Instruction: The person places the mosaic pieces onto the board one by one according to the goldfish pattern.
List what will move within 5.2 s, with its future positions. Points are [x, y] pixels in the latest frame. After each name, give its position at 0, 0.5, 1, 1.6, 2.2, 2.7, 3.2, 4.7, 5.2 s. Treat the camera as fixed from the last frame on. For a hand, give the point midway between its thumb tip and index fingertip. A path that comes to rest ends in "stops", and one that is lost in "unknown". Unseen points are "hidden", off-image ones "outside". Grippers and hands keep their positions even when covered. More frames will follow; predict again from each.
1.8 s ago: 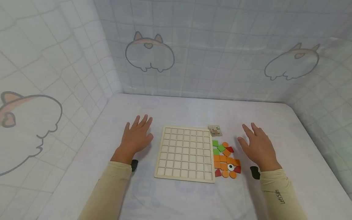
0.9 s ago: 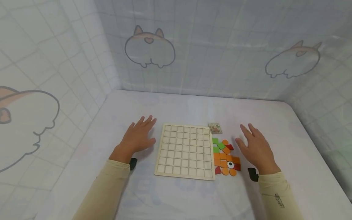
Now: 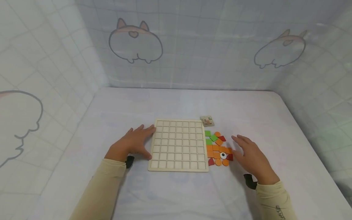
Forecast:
orange square tile: [228, 151] [229, 151] [229, 150] [191, 154] [186, 157] stops
right hand: [228, 145] [226, 152] [224, 153] [187, 158] [179, 160] [186, 156] [216, 153] [226, 163] [226, 162]

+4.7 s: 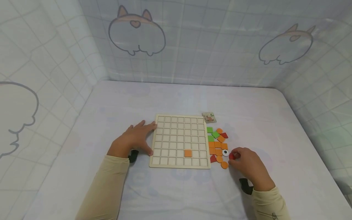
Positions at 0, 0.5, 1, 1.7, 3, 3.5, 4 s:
red quarter-circle tile: [233, 156] [233, 155] [234, 150] [195, 154] stops
right hand: [227, 160] [228, 160] [228, 156] [192, 157] [215, 152] [222, 163] [220, 169]

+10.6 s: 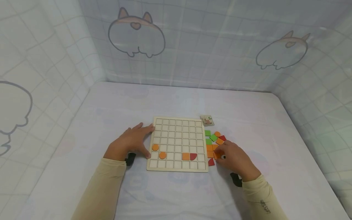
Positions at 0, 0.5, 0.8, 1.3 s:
orange square tile: [218, 155] [203, 153] [179, 156] [178, 156]
right hand: [212, 160] [200, 158] [175, 159] [172, 160]

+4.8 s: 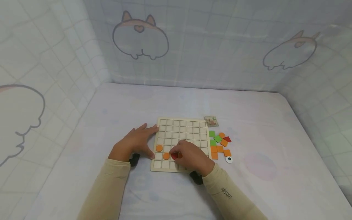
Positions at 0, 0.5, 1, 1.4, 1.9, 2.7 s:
orange square tile: [227, 153] [227, 153] [226, 154] [225, 151] [192, 150] [188, 151]
right hand: [167, 159] [192, 149] [222, 158] [220, 154] [187, 152] [185, 153]

